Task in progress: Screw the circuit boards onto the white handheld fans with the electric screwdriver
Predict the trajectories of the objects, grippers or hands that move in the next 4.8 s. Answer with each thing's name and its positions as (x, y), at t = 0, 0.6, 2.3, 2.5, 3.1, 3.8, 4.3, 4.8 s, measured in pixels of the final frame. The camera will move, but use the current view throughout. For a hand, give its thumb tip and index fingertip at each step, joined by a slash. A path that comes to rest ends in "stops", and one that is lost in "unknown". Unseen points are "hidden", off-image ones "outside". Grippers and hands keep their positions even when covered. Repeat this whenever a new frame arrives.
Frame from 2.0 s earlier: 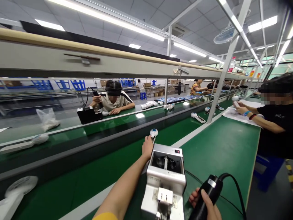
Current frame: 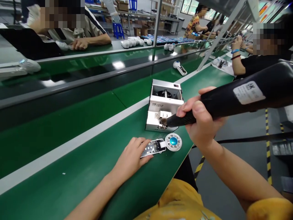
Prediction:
black electric screwdriver: (233, 99) (209, 115) (205, 131) (206, 142) (219, 97) (178, 117) (209, 109) (209, 112)
white handheld fan: (160, 145) (158, 147) (155, 148) (155, 148) (165, 145) (158, 148) (164, 146) (164, 147)
right hand: (192, 102)/(200, 95) (175, 123)/(181, 112) (174, 140)/(179, 128) (170, 149)/(175, 134) (185, 101)/(191, 96) (151, 127)/(157, 117) (174, 114)/(181, 103) (175, 119)/(180, 109)

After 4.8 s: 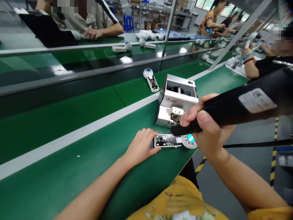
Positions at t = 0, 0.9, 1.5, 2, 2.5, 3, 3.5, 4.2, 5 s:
black electric screwdriver: (238, 106) (223, 143) (228, 135) (246, 127) (269, 117) (261, 93) (243, 85) (216, 111) (245, 100)
white handheld fan: (175, 141) (160, 142) (61, 102) (28, 112) (28, 112) (28, 112) (28, 112) hidden hidden
white handheld fan: (151, 80) (151, 80) (151, 80) (109, 85) (144, 126) (171, 140) (172, 138) (169, 141) (171, 139)
left hand: (158, 148)/(158, 137) (153, 144)/(152, 137) (69, 112)/(73, 112) (132, 97)/(120, 91) (126, 132)/(125, 118) (162, 149)/(165, 136) (162, 148)/(162, 134) stops
right hand: (196, 112)/(201, 103) (203, 144)/(202, 124) (227, 127)/(222, 118) unknown

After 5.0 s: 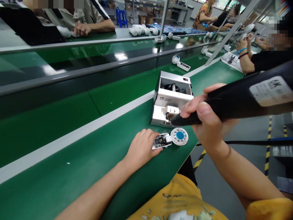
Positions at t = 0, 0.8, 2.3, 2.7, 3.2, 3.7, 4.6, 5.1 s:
black electric screwdriver: (243, 99) hidden (230, 106) (240, 96) (209, 132) (221, 142) (215, 129) (211, 131)
white handheld fan: (167, 139) (162, 140) (170, 141) (172, 141) (157, 142) (156, 145) (64, 86) (8, 103)
white handheld fan: (181, 63) (181, 63) (181, 63) (181, 63) (181, 63) (181, 63) (181, 63) (116, 77)
left hand: (159, 148)/(158, 136) (159, 150)/(158, 135) (157, 150)/(157, 137) (157, 149)/(157, 137) (158, 149)/(157, 139) (152, 149)/(151, 139) (88, 102)/(79, 99) (141, 86)/(136, 84)

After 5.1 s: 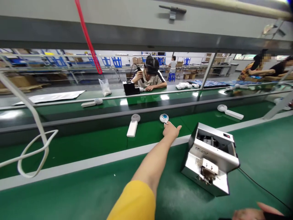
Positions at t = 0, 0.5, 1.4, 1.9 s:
black electric screwdriver: outside outside outside (285, 196)
white handheld fan: (166, 122) (159, 144) (205, 196) (200, 194)
left hand: (180, 127)/(176, 124) (152, 144)/(156, 143) (186, 206)/(190, 188) (186, 206)/(190, 187)

